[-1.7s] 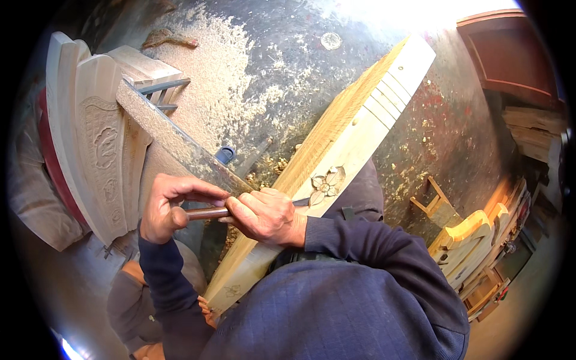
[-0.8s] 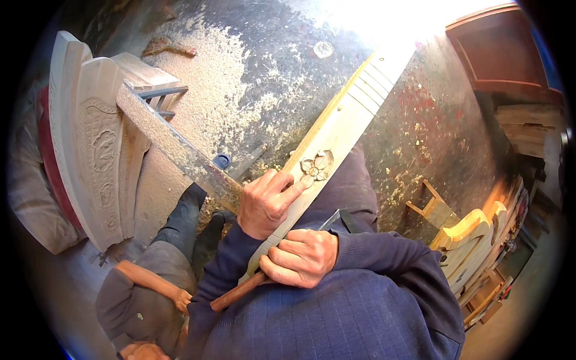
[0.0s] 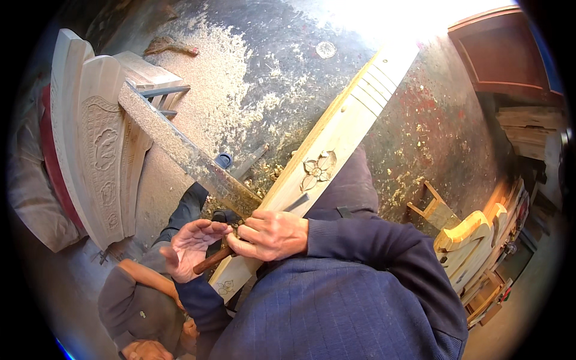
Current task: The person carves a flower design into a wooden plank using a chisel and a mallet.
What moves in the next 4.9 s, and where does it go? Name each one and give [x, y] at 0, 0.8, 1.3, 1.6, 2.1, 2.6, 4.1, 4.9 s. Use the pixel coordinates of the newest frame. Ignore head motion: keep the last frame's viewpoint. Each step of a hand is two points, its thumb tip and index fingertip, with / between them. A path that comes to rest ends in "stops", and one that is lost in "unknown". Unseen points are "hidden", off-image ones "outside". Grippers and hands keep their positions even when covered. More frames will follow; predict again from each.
wood-handled chisel: [248, 236] [247, 232] [248, 231] [247, 226] [234, 205] [232, 186] [244, 233] [240, 228]
left hand: [160, 251]/[211, 219] [181, 256]/[226, 223] [186, 259]/[225, 227] [185, 251]/[223, 227] [165, 200]/[210, 197] [114, 130]/[189, 136] [155, 252]/[221, 219] [149, 237]/[218, 214]
right hand: [247, 244]/[233, 234] [244, 243]/[238, 232] [242, 241]/[235, 231] [240, 236]/[232, 225] [224, 214]/[222, 198] [229, 200]/[227, 180] [237, 248]/[239, 234] [231, 239]/[228, 224]

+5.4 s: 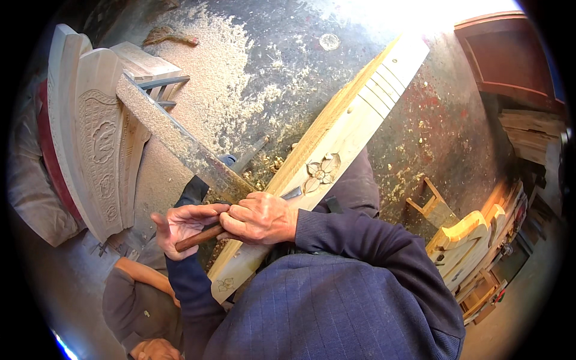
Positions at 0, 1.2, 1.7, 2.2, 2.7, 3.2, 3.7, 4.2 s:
wood-handled chisel: [237, 223] [245, 242] [244, 227] [247, 229] [247, 225] [239, 209] [238, 169] [244, 230]
left hand: [143, 216]/[211, 210] [169, 231]/[222, 208] [155, 248]/[209, 212] [172, 251]/[222, 218] [181, 252]/[224, 220] [161, 218]/[217, 203] [182, 118]/[226, 134] [171, 260]/[223, 218]
right hand: [225, 235]/[231, 220] [244, 251]/[236, 241] [238, 237]/[234, 225] [242, 239]/[243, 229] [243, 236]/[245, 227] [225, 220]/[231, 205] [223, 178]/[232, 164] [237, 242]/[241, 230]

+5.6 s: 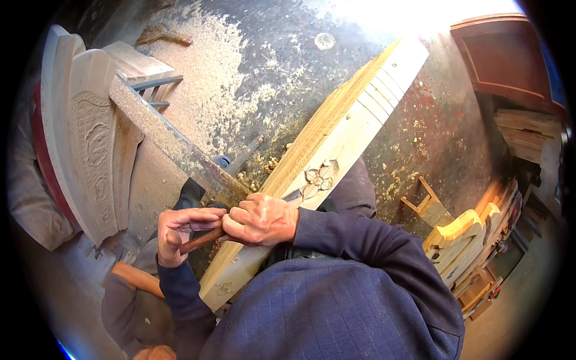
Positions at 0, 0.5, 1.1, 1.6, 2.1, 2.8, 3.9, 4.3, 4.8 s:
wood-handled chisel: [239, 224] [231, 180] [252, 238] [259, 236] [260, 231] [261, 232] [263, 232] [262, 237] [262, 237]
left hand: [163, 241]/[214, 216] [145, 132]/[213, 147] [202, 281]/[226, 234] [208, 279]/[236, 234] [217, 276]/[237, 233] [231, 277]/[236, 239] [229, 273]/[242, 246] [215, 269]/[239, 252] [212, 265]/[240, 250]
right hand: [228, 237]/[238, 224] [218, 188]/[237, 182] [244, 252]/[246, 244] [251, 256]/[256, 240] [250, 255]/[257, 237] [251, 257]/[259, 237] [257, 247]/[267, 237] [253, 260]/[259, 243] [252, 260]/[261, 242]

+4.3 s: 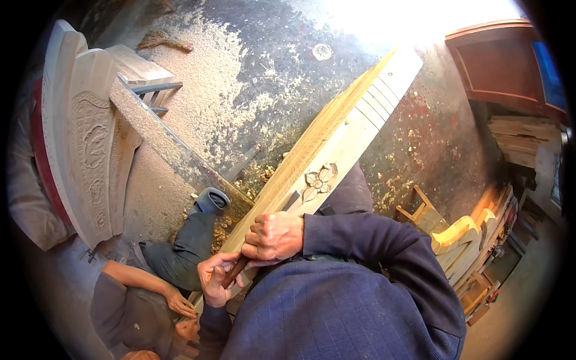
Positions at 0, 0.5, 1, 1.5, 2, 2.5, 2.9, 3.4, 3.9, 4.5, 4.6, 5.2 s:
wood-handled chisel: [261, 240] [261, 240] [263, 239] [264, 238] [264, 235] [264, 232] [263, 228] [230, 220] [233, 205] stops
left hand: [215, 271]/[238, 255] [212, 267]/[239, 254] [215, 270]/[241, 250] [218, 270]/[239, 252] [222, 266]/[240, 250] [220, 261]/[239, 247] [218, 255]/[237, 242] [179, 254]/[192, 209] [246, 236]/[225, 197] [253, 238]/[228, 197] [255, 237]/[229, 196] [249, 237]/[224, 197]
right hand: [253, 263]/[259, 247] [252, 263]/[260, 246] [251, 264]/[263, 243] [250, 264]/[262, 242] [249, 261]/[263, 240] [248, 258]/[263, 237] [248, 248]/[261, 233] [223, 227]/[211, 211] [220, 215]/[213, 195] [222, 219]/[216, 201] stops

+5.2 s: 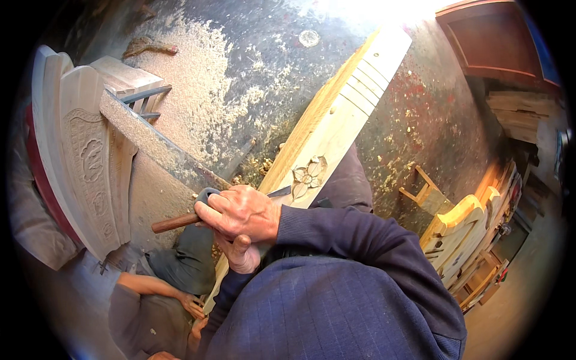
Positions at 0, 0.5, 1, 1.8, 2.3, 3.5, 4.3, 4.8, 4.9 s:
wood-handled chisel: [222, 211] [223, 215] [220, 216] [222, 212] [225, 153] [217, 199] [217, 216] [215, 233] [220, 234]
left hand: [241, 240]/[216, 199] [247, 240]/[216, 201] [241, 243]/[210, 202] [244, 238]/[211, 198] [252, 193]/[238, 158] [246, 228]/[217, 187] [233, 250]/[201, 205] [226, 255]/[209, 220] [231, 243]/[221, 217]
right hand: [215, 224]/[206, 205] [219, 229]/[205, 210] [216, 229]/[204, 209] [219, 225]/[201, 203] [210, 163]/[214, 151] [205, 212]/[198, 190] [211, 234]/[192, 205] [203, 245]/[197, 227] [209, 243]/[205, 224]

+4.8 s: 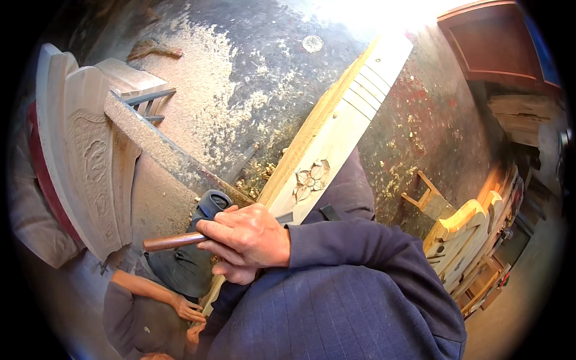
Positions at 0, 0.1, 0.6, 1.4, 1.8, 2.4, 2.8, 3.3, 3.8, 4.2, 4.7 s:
wood-handled chisel: [219, 234] [224, 234] [355, 164] [295, 167] [226, 219] [223, 217] [224, 217] [220, 207] [220, 199] [223, 191] [220, 194]
left hand: [229, 256]/[212, 221] [234, 244]/[225, 219] [285, 198]/[269, 168] [255, 223]/[241, 176] [240, 257]/[218, 209] [239, 247]/[212, 208] [247, 245]/[215, 207] [245, 234]/[222, 195] [247, 230]/[227, 187] [240, 229]/[224, 185] [242, 228]/[220, 184]
right hand: [206, 245]/[202, 226] [213, 243]/[209, 223] [339, 162]/[341, 146] [277, 178]/[281, 160] [216, 235]/[210, 215] [214, 229]/[217, 216] [208, 229]/[210, 213] [206, 218]/[204, 198] [209, 209]/[211, 193] [210, 203]/[210, 187] [209, 208]/[207, 188]

